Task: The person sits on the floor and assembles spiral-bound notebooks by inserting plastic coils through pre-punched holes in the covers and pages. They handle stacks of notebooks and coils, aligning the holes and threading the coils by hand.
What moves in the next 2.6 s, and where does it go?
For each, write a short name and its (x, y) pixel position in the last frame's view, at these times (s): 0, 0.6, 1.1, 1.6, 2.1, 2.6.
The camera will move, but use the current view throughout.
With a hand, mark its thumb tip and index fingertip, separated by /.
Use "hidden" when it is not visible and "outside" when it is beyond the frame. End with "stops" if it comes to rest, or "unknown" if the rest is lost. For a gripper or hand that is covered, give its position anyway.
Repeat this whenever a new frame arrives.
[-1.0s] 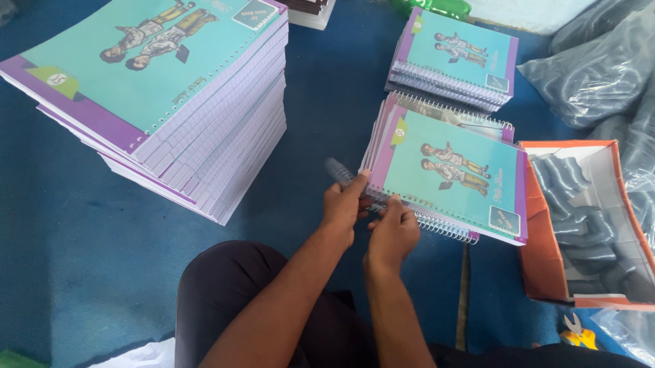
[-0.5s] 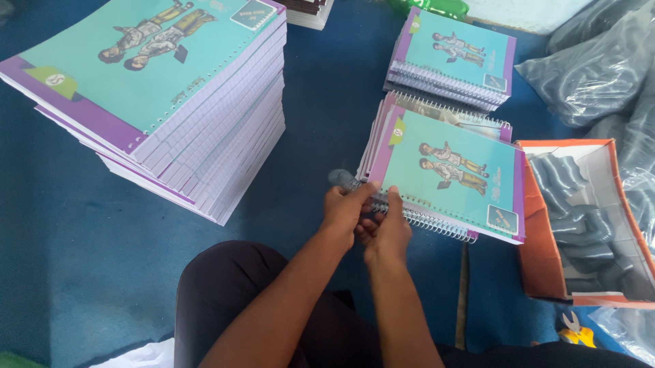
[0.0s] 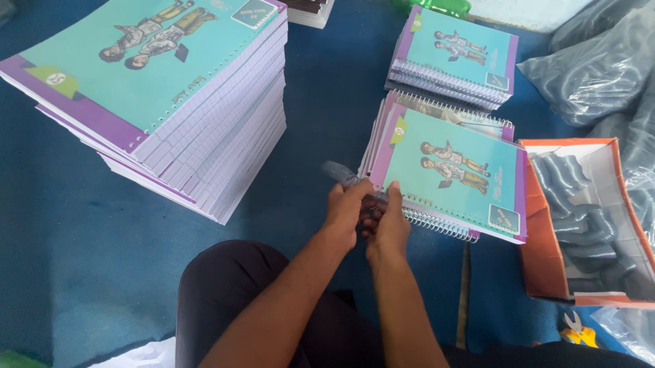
clear plastic spiral coil: (350, 181) (359, 187) (364, 188) (357, 186) stops
teal and purple punched notebook: (451, 172) (452, 172) (458, 171) (465, 170) stops
left hand: (372, 181)/(363, 183) (354, 168)/(362, 199) (335, 151)/(343, 174) (486, 142)/(483, 120) (487, 151)/(474, 132) (486, 162)/(476, 135)
right hand: (395, 184)/(372, 202) (393, 185)/(376, 211) (422, 194)/(392, 220) (442, 226)/(446, 233) (448, 227)/(449, 232) (449, 226)/(450, 230)

